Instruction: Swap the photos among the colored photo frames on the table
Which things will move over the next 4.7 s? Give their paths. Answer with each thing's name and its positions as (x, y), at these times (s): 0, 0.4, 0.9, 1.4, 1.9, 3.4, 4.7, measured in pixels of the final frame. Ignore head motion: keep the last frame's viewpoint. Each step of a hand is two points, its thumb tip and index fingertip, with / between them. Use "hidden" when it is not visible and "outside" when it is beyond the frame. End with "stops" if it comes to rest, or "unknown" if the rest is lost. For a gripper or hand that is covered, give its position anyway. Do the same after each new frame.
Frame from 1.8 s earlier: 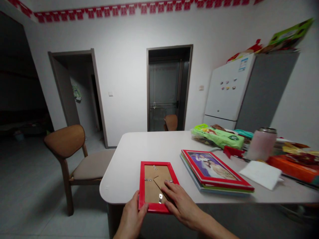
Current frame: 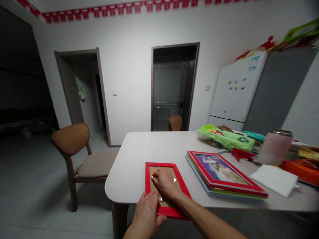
red photo frame: (166, 189) (168, 190) (168, 189) (174, 191) (169, 190) (174, 189) (171, 193)
brown backing board: (165, 188) (165, 190) (166, 186) (152, 182) (131, 187) stops
photo of couple in red dress and dark suit: hidden hidden hidden hidden (168, 188) (151, 185) (175, 181)
left hand: (165, 218)/(162, 197) (167, 220)/(163, 199) (166, 222)/(163, 199) (140, 181)/(140, 174) (121, 185)/(122, 180) (133, 194)/(136, 188) (155, 187)/(150, 174)
right hand: (154, 176)/(154, 179) (160, 172)/(159, 174) (170, 191)/(167, 182) (157, 181)/(154, 172) (183, 185)/(181, 178) (186, 183)/(182, 175) (181, 174)/(174, 166)

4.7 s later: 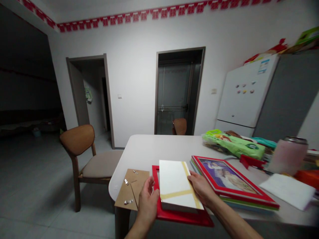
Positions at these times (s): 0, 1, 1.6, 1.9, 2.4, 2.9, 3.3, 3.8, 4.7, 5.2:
red photo frame: (174, 197) (172, 191) (174, 191) (174, 191) (170, 188) (169, 189) (170, 190) (169, 188) (171, 192) (173, 197)
brown backing board: (133, 189) (133, 189) (137, 185) (166, 190) (170, 186) (168, 187) (170, 188) (168, 186) (169, 190) (171, 197)
photo of couple in red dress and dark suit: (178, 185) (171, 189) (173, 190) (173, 190) hidden hidden hidden hidden hidden hidden
left hand: (158, 190)/(154, 177) (163, 221)/(163, 198) (128, 202)/(131, 187) (161, 211)/(160, 192) (165, 203)/(167, 197) (176, 220)/(170, 203) (174, 223)/(168, 197) (172, 221)/(167, 195) (173, 231)/(170, 203) (172, 238)/(169, 213)
right hand: (185, 178)/(177, 170) (183, 182)/(183, 181) (145, 204)/(142, 187) (184, 204)/(176, 192) (185, 200)/(179, 190) (182, 202)/(178, 193) (179, 185)/(178, 187) (174, 206)/(167, 203) (162, 189)/(157, 191) (166, 173)/(167, 175)

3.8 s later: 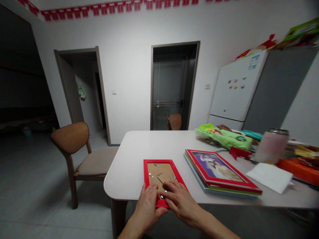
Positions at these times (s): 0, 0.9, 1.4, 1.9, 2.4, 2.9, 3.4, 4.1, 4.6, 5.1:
red photo frame: (162, 181) (165, 185) (167, 190) (165, 181) (205, 154) (220, 165) (182, 156) (162, 150) (173, 151) (173, 151)
brown backing board: (161, 179) (163, 183) (165, 189) (166, 180) hidden hidden hidden hidden hidden hidden
photo of couple in red dress and dark suit: hidden hidden hidden hidden (205, 153) (220, 164) (182, 155) (162, 149) (173, 149) (173, 149)
red frame with purple wedding photo: (217, 168) (217, 168) (217, 168) (217, 168) (217, 168) (217, 168) (186, 170) (162, 160) (173, 159) (173, 159)
green photo frame: (228, 191) (228, 191) (228, 191) (228, 191) (228, 191) (228, 191) (185, 174) (162, 163) stops
light blue photo frame: (227, 194) (227, 194) (227, 194) (227, 194) (227, 194) (227, 194) (185, 177) (162, 165) stops
left hand: (166, 212)/(161, 188) (166, 221)/(163, 195) (166, 227)/(163, 205) (167, 201)/(167, 183) (198, 161)/(189, 155) (217, 180)/(209, 169) (170, 171)/(166, 160) (149, 163)/(143, 154) (179, 132)/(164, 115) (170, 133)/(160, 123)
right hand: (167, 198)/(161, 196) (156, 182)/(151, 185) (161, 167)/(161, 169) (181, 165)/(178, 166) (222, 160)/(214, 159) (239, 166)/(232, 170) (198, 162)/(193, 159) (174, 151)/(176, 148) (177, 136)/(179, 117) (177, 135)/(174, 126)

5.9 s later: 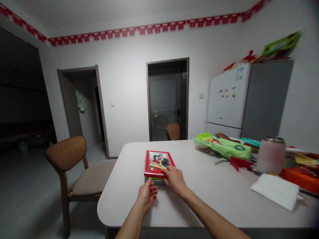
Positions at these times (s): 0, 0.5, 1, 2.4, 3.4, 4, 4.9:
red photo frame: (159, 163) (178, 192) (175, 223) (170, 218) (171, 221) (171, 220) (173, 218)
brown backing board: hidden hidden (174, 223) (167, 217) (166, 220) (166, 219) (129, 210)
photo of couple in red dress and dark suit: (159, 163) (180, 190) hidden hidden hidden hidden (172, 216)
left hand: (152, 174)/(155, 182) (177, 202)/(178, 189) outside (154, 220)/(152, 197) (151, 219)/(151, 197) (153, 218)/(151, 197) (121, 198)/(122, 199)
right hand: (164, 179)/(161, 172) (189, 174)/(185, 165) (192, 209)/(186, 192) (158, 207)/(157, 210) (170, 217)/(163, 204) (177, 222)/(171, 208) (189, 209)/(186, 195)

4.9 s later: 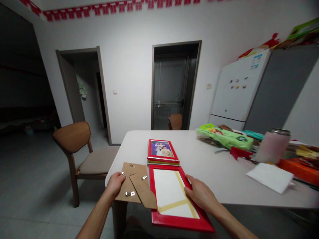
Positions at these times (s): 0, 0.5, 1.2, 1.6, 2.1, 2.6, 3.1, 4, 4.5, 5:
red photo frame: (173, 193) (182, 193) (184, 194) (182, 196) stops
brown backing board: (136, 185) (131, 185) (131, 185) (131, 185) (131, 185) (131, 185) (131, 185) (131, 185) (134, 184) (155, 187)
photo of couple in red dress and dark suit: (172, 192) (176, 189) (153, 188) (154, 189) (157, 190) (148, 165) (184, 191) (179, 193) (179, 186) (179, 186)
left hand: (127, 176)/(127, 177) (163, 194)/(156, 173) (140, 192)/(138, 180) (141, 198)/(139, 183) (151, 214)/(152, 189) (146, 182)/(147, 171) (164, 201)/(159, 183) (176, 233)/(174, 205) (126, 203)/(126, 185) (156, 211)/(153, 186)
right hand: (188, 187)/(186, 177) (191, 181)/(192, 169) (193, 181)/(190, 175) (192, 182)/(190, 179) (173, 188)/(170, 179) (163, 174)/(161, 170) (191, 180)/(182, 172) (188, 183)/(188, 182) (138, 200)/(141, 189) (173, 205)/(163, 185)

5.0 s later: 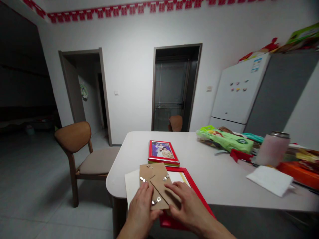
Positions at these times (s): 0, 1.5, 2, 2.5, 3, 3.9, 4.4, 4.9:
brown backing board: (157, 186) (203, 177) (188, 197) (180, 193) (181, 194) (181, 193) stops
white paper sheet: (132, 186) (179, 191) (164, 192) hidden hidden hidden hidden hidden
left hand: (157, 211)/(153, 187) (189, 210)/(187, 198) (174, 236)/(165, 199) (175, 234)/(174, 212) (179, 232)/(173, 203) (179, 231)/(172, 200) (179, 232)/(174, 207) (178, 231)/(173, 203)
right hand: (173, 205)/(164, 185) (217, 188)/(211, 178) (203, 206)/(193, 198) (189, 207)/(184, 198) (192, 190)/(187, 190) (185, 213)/(180, 213) (184, 213)/(179, 216) (189, 233)/(180, 219)

